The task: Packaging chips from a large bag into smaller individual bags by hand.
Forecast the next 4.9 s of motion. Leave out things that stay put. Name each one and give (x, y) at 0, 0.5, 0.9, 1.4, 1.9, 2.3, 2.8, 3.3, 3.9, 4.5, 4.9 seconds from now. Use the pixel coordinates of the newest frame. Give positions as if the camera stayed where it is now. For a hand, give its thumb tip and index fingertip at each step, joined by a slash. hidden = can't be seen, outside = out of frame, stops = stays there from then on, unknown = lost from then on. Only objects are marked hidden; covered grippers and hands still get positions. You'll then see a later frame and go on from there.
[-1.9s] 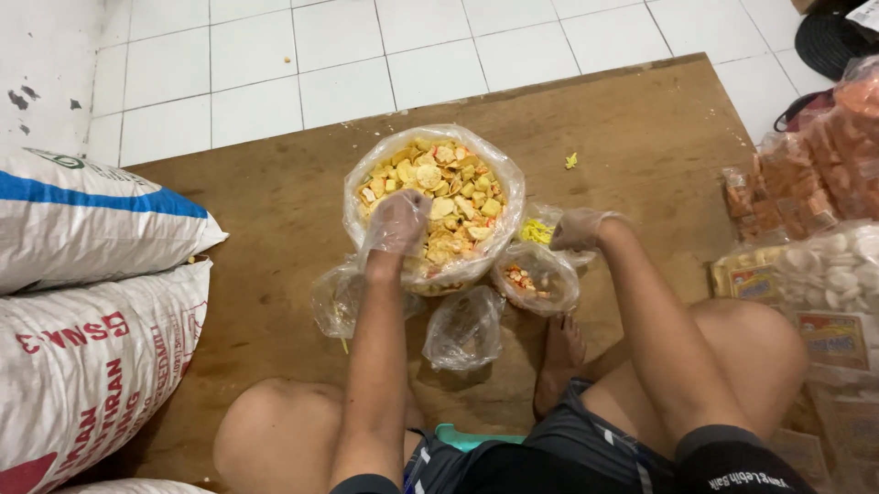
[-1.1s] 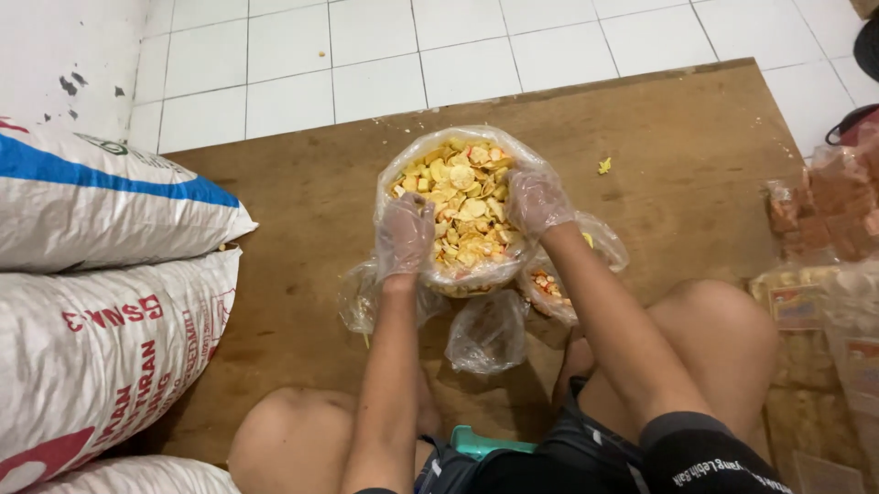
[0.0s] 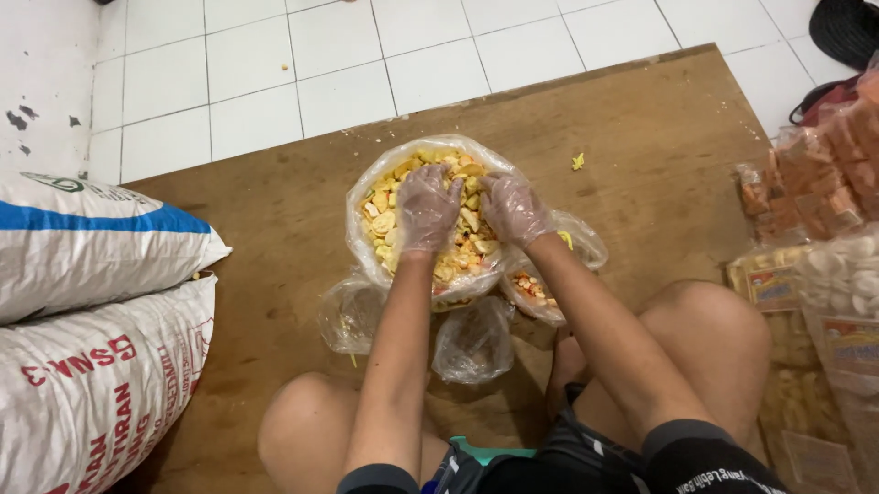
small orange-red chip piece: hidden (518, 157) (534, 197) hidden hidden hidden hidden hidden hidden hidden hidden
small orange-red chip piece: hidden hidden hidden hidden hidden hidden hidden hidden (497, 184) (537, 194) hidden
left hand: (460, 186)/(444, 178) (515, 210)/(515, 216) (557, 276)/(548, 272) (478, 234)/(469, 237) (435, 214)/(428, 222) (442, 184)/(439, 193) (455, 162)/(453, 164) (470, 176)/(466, 169) (497, 192)/(495, 194) (550, 253)/(551, 246) (513, 237)/(509, 238)
right hand: (481, 196)/(477, 185) (515, 162)/(526, 139) (533, 201)/(536, 189) (547, 257)/(537, 257) (519, 196)/(516, 176) (500, 194)/(506, 175) (504, 185)/(507, 177) (510, 195)/(511, 189) (510, 188)/(509, 186) (536, 207)/(541, 196) (552, 255)/(556, 253)

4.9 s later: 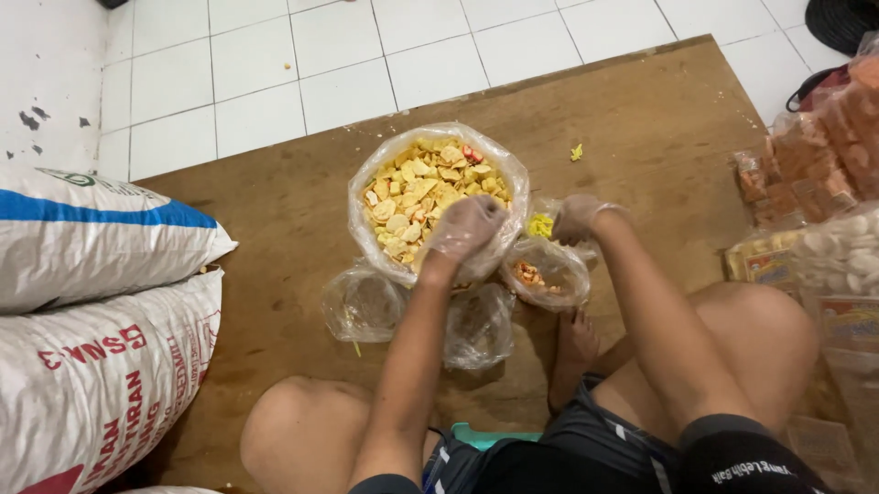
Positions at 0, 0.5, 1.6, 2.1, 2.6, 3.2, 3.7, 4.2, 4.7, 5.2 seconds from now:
small orange-red chip piece: (471, 155) (471, 155) hidden (444, 175) (464, 182) (558, 184) hidden hidden hidden hidden
left hand: (508, 221)/(504, 223) (457, 207)/(447, 201) (453, 217)/(444, 209) (445, 185)/(439, 178) (459, 183)/(458, 181) (559, 242)/(552, 240) (460, 194)/(457, 192) (487, 199)/(475, 187) (476, 207)/(472, 178) (460, 189)/(456, 199)
right hand: (548, 242)/(553, 240) (503, 163)/(503, 155) (469, 177)/(470, 178) (447, 181)/(448, 163) (472, 194)/(466, 167) (556, 178)/(554, 146) (547, 236)/(534, 234) (499, 182)/(503, 179) (472, 170)/(473, 171) (473, 174)/(473, 174)

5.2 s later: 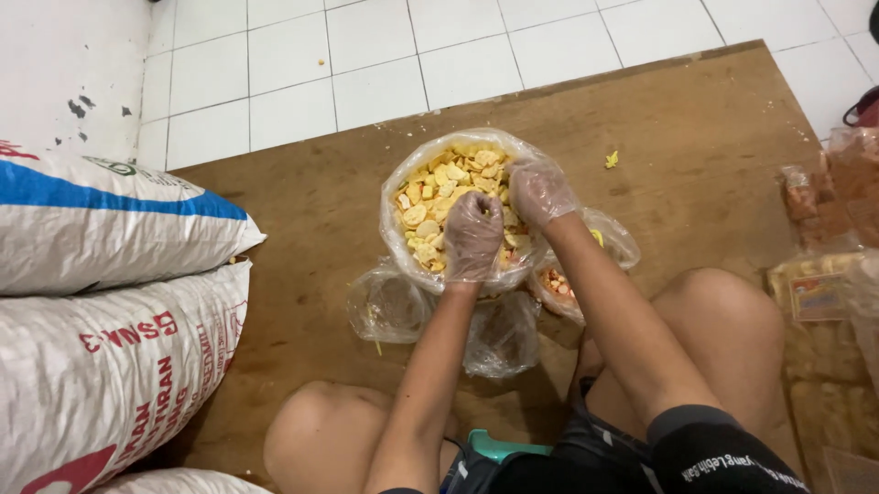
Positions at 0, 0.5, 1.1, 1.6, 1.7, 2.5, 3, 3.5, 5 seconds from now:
left hand: (496, 202)/(492, 212) (543, 229)/(545, 225) (595, 282)/(595, 279) (544, 260)/(536, 266) (499, 241)/(493, 247) (451, 236)/(450, 235) (447, 220)/(449, 223) (501, 208)/(501, 200) (443, 238)/(446, 249)
right hand: (510, 186)/(509, 186) (529, 174)/(527, 162) (585, 213)/(596, 230) (585, 259)/(585, 264) (581, 255)/(579, 260) (538, 230)/(544, 230) (524, 229)/(522, 220) (530, 190)/(534, 178) (512, 188)/(513, 185)

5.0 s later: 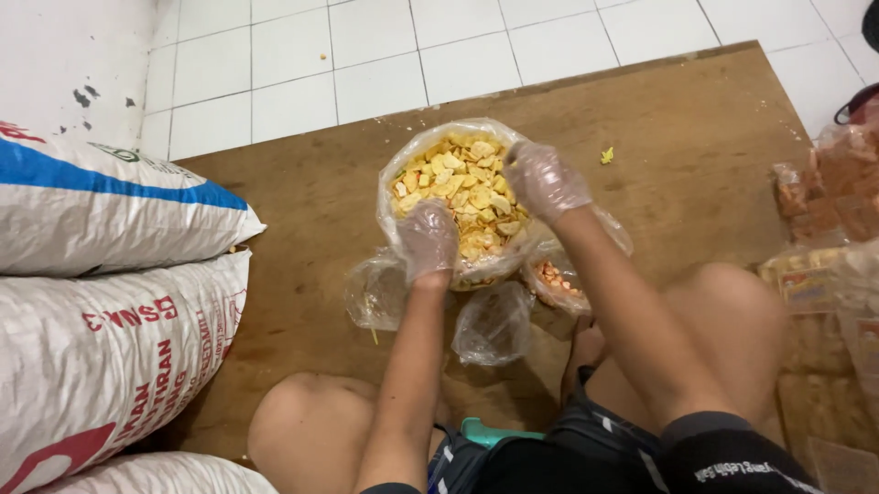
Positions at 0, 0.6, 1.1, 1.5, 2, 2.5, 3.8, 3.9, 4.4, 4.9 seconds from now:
left hand: (439, 223)/(441, 235) (443, 225)/(440, 220) (446, 228)/(439, 231) (443, 219)/(439, 227) (435, 197)/(436, 195) (551, 244)/(556, 240) (456, 209)/(450, 209) stops
right hand: (505, 175)/(507, 172) (446, 202)/(456, 198) (459, 199)/(458, 195) (474, 177)/(481, 176) (458, 177)/(458, 168) (532, 184)/(529, 168) (516, 172)/(525, 172) (512, 169)/(519, 169) (503, 150)/(503, 160) (493, 149)/(499, 151)

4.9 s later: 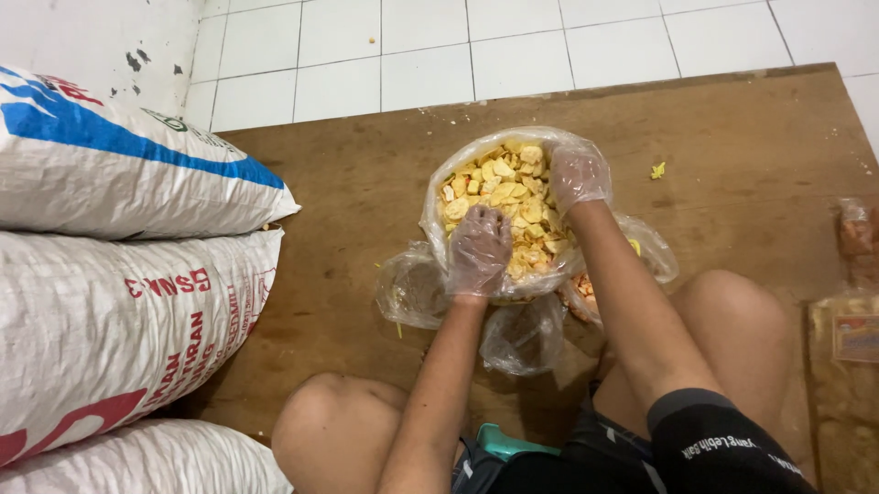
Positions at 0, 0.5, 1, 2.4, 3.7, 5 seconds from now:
left hand: (505, 223)/(498, 221) (506, 227)/(498, 225) (506, 220)/(498, 222) (512, 223)/(498, 224) (553, 239)/(542, 215) (458, 219)/(463, 214)
right hand: (550, 158)/(555, 161) (550, 166)/(557, 165) (542, 169)/(546, 155) (576, 184)/(574, 176) (530, 185)/(529, 176) (486, 198)/(494, 198)

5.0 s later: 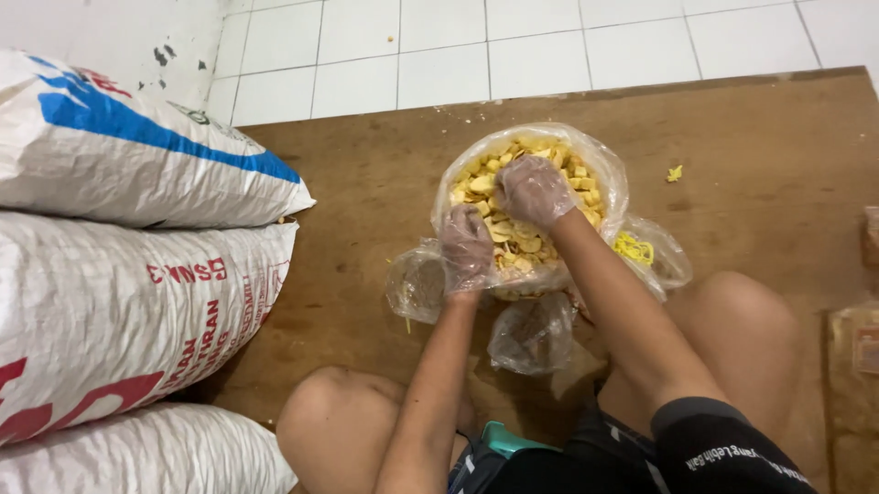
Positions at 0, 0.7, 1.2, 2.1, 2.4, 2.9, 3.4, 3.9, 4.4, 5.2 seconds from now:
yellow chip with orange edge: hidden hidden hidden hidden (547, 163) (544, 180) (582, 169) hidden hidden hidden
left hand: (472, 214)/(476, 209) (489, 200)/(485, 195) (491, 203)/(492, 193) (485, 199)/(492, 178) (478, 196)/(485, 192) (488, 176)/(486, 171) (557, 178)/(562, 180) (640, 265)/(642, 251) (520, 196)/(521, 191) (501, 200)/(505, 198)
right hand: (500, 194)/(508, 195) (543, 183)/(541, 167) (502, 200)/(490, 187) (521, 174)/(523, 161) (543, 169)/(541, 152) (556, 188)/(551, 171) (585, 169)/(584, 157) (652, 194)/(644, 200) (633, 267)/(626, 260) (583, 204)/(578, 194)

